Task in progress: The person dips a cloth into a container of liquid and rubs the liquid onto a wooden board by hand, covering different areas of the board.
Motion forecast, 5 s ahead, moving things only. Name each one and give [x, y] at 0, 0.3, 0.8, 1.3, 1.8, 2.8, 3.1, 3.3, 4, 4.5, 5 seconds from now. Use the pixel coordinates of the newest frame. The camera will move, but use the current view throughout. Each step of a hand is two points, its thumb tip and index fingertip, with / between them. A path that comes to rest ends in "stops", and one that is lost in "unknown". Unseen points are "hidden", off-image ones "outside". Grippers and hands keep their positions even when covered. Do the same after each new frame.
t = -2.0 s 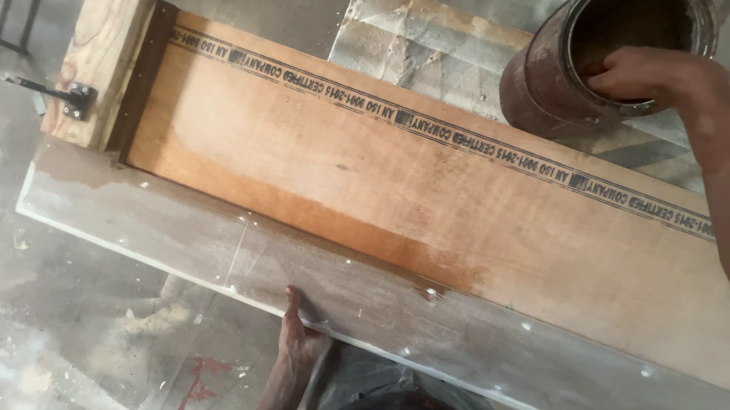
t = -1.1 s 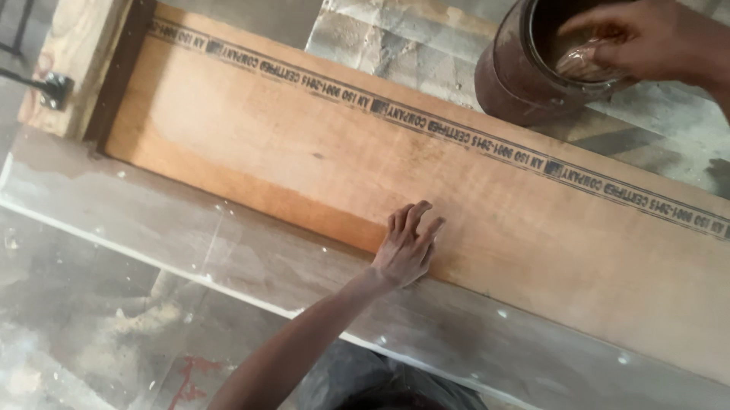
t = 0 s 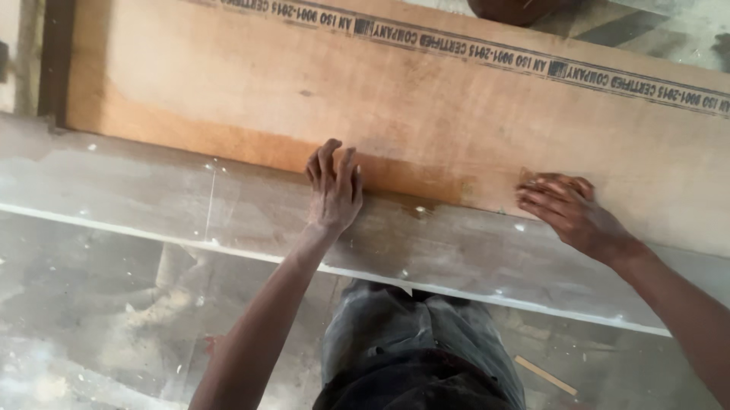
stain-soaked brown cloth: [543, 189] [434, 180] [688, 237] [546, 202] [681, 233] [661, 213] outside outside outside outside outside
left hand: [356, 171]/[353, 149] [362, 180]/[359, 158] [369, 184]/[368, 165] [457, 217]/[461, 194] [460, 223]/[467, 201] [592, 225]/[613, 206] [579, 212]/[598, 194] [574, 215]/[590, 195] [612, 221]/[635, 201] [683, 227]/[720, 201] [678, 224]/[709, 193]
right hand: [540, 216]/[517, 203] [448, 211]/[425, 204] [699, 271]/[660, 250] [564, 231]/[526, 225] [665, 249]/[641, 240] [644, 233]/[645, 221] outside outside outside outside outside

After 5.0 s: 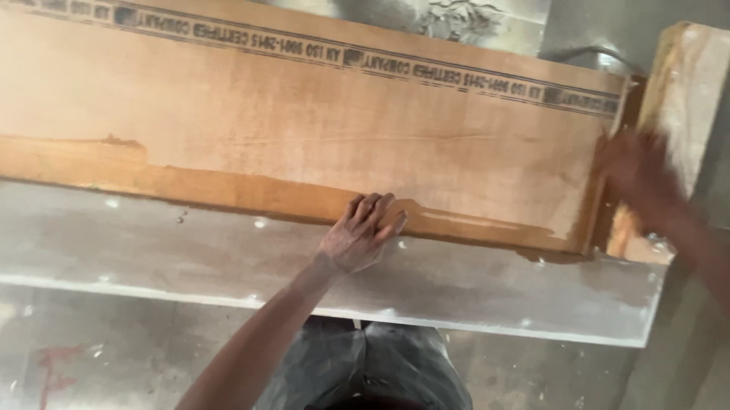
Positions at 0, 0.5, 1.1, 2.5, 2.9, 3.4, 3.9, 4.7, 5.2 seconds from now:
stain-soaked brown cloth: [625, 150] [619, 182] [599, 238] [48, 217] [183, 235] outside outside [262, 252] [494, 268]
left hand: [389, 238]/[405, 210] [379, 234]/[395, 206] [374, 224]/[382, 204] outside outside outside outside outside [135, 226]/[127, 201]
right hand: [623, 169]/[608, 164] [596, 199]/[603, 158] [576, 242]/[584, 223] [70, 235]/[29, 224] [195, 259]/[163, 253] outside outside [267, 281]/[250, 254] [484, 296]/[487, 254]

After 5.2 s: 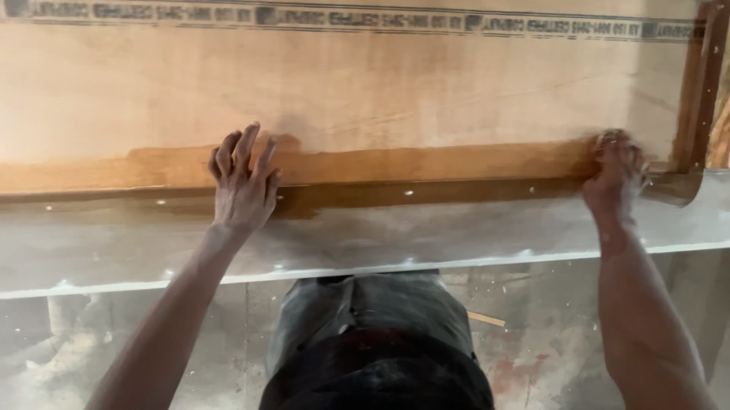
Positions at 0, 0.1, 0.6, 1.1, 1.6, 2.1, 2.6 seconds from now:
stain-soaked brown cloth: [615, 150] [666, 152] [585, 157] [667, 152] [668, 28] [558, 168] [282, 180]
left hand: [276, 170]/[271, 140] [286, 173]/[282, 142] [298, 182]/[292, 155] [358, 184]/[359, 157] [362, 158]/[366, 130] [172, 196]/[149, 179] [92, 248]/[55, 234]
right hand: [608, 181]/[603, 140] [646, 185]/[649, 141] [567, 179]/[569, 143] [645, 171]/[654, 133] [650, 63]/[654, 29] [550, 193]/[533, 163] [298, 212]/[258, 195]

